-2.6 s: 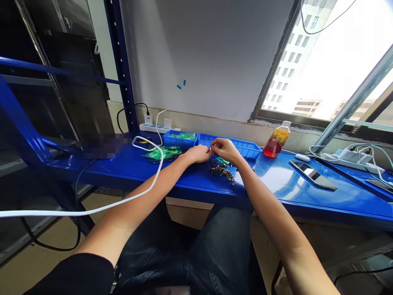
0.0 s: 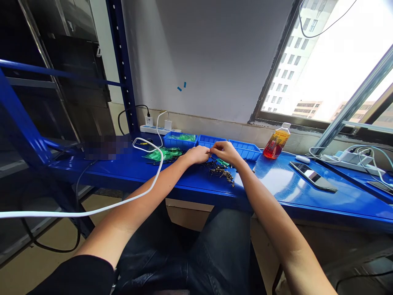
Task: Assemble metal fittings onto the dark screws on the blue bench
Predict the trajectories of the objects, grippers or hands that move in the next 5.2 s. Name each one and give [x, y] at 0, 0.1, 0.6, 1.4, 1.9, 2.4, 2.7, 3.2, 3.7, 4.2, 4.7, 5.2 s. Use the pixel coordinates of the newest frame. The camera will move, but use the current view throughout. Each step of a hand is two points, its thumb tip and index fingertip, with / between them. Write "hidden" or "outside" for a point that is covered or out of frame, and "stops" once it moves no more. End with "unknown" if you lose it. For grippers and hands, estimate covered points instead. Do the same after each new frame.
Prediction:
right hand: [212, 150]/[212, 156] [211, 150]/[211, 155] [211, 151]/[209, 154] [211, 153]/[210, 156] [214, 159]/[209, 155] [217, 157]/[213, 158] [215, 158]/[212, 160] [218, 159]/[214, 161] [217, 159]/[214, 160] [216, 156]/[213, 159] [214, 156]/[211, 159] [211, 156]/[209, 157]

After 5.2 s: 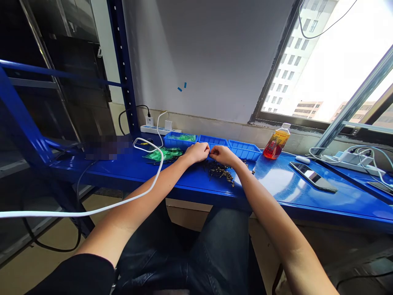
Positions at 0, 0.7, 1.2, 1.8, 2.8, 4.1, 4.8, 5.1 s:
small dark screw with metal fitting: [209, 152] [209, 152] [209, 152] [209, 152] [209, 149] [208, 148] [212, 145] [216, 145]
right hand: [211, 156]/[209, 157] [209, 156]/[205, 156] [209, 157]/[204, 155] [210, 157]/[205, 157] [209, 151]/[210, 157] [209, 150]/[206, 152] [213, 147]/[211, 151] [215, 146]/[215, 149]

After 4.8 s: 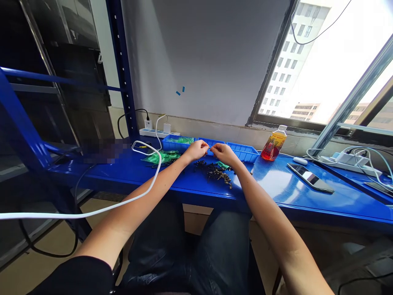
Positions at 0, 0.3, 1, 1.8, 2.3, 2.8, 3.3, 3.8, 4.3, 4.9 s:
small dark screw with metal fitting: [210, 147] [213, 148] [227, 145] [227, 146] [219, 145] [214, 150] [214, 150] [206, 150] stops
left hand: [206, 148]/[208, 149] [207, 151]/[208, 149] [209, 157]/[209, 154] [209, 157]/[209, 154] [202, 158]/[205, 157] [203, 161]/[206, 162] [203, 157]/[205, 159] [204, 147]/[206, 148] stops
right hand: [210, 149]/[209, 153] [213, 149]/[212, 151] [226, 147]/[224, 147] [226, 149]/[224, 147] [219, 148]/[216, 147] [215, 152]/[211, 152] [214, 152]/[211, 153] [204, 152]/[206, 158] [207, 153]/[210, 157] [210, 152]/[210, 155]

